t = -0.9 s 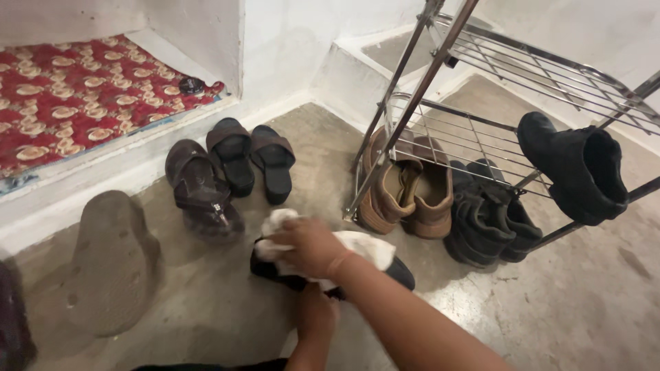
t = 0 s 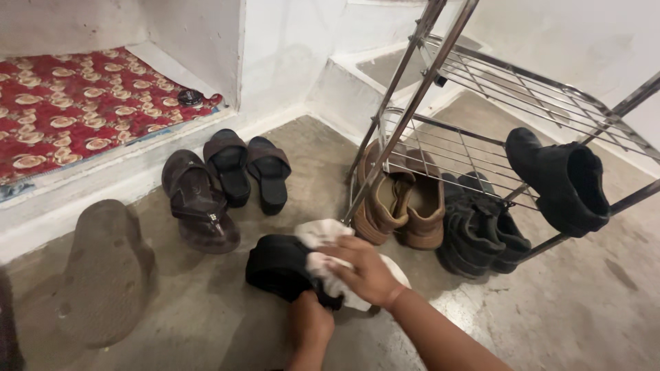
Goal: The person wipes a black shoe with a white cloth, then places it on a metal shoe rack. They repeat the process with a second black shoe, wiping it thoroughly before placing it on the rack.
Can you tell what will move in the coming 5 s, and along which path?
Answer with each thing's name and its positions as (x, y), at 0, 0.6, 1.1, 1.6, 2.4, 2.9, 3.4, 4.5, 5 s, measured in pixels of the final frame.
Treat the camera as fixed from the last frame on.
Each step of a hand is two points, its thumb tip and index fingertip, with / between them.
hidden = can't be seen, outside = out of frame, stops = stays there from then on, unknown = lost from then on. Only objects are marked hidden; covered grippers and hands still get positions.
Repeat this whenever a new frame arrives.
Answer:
black lace-up shoe: (307, 276) (306, 277) (332, 271) (342, 287) (358, 287) (359, 285) (367, 268) (385, 286) (392, 303)
white cloth: (338, 260) (338, 262) (429, 295) (384, 281) (402, 275) (380, 276) (428, 267) (400, 296) (420, 282)
left hand: (319, 303)/(318, 302) (329, 303)/(319, 302) (336, 296)/(326, 274) (358, 321)/(346, 297) (372, 318)/(355, 292) (375, 310)/(358, 277) (382, 268)/(374, 256) (389, 285)/(362, 268) (374, 350)/(373, 311)
right hand: (331, 267)/(321, 250) (331, 278)/(315, 251) (429, 306)/(416, 271) (399, 308)/(391, 287) (394, 299)/(388, 279) (397, 297)/(387, 270) (436, 255)/(440, 242) (414, 280)/(416, 278) (435, 253)/(433, 248)

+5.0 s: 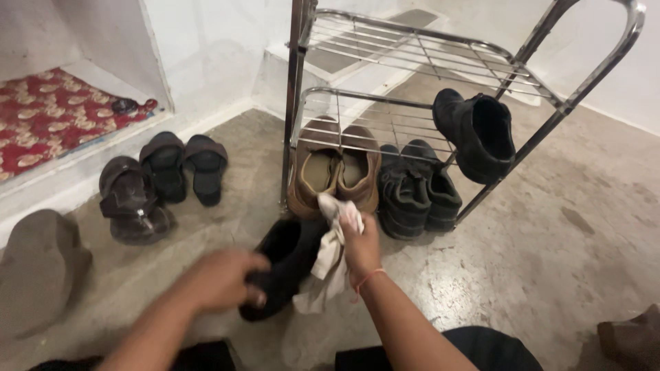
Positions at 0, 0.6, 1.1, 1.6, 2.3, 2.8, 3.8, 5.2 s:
black lace-up shoe: (284, 263) (307, 240) (308, 234) (317, 222) (315, 230) (309, 228) (285, 219) (262, 215)
white cloth: (332, 245) (338, 193) (342, 181) (353, 202) (353, 205) (345, 218) (365, 195) (305, 173)
left hand: (260, 304)/(268, 271) (322, 170)/(310, 173) (318, 155)/(309, 167) (327, 158)/(310, 171) (328, 172)/(318, 179) (320, 173)/(311, 183) (266, 151)/(266, 176) (251, 229)/(258, 218)
right hand: (342, 216)/(346, 213) (344, 213)/(342, 202) (338, 209)/(342, 196) (361, 196)/(354, 187) (364, 191)/(353, 190) (359, 196)/(345, 197) (393, 176)/(367, 176) (277, 207)/(288, 192)

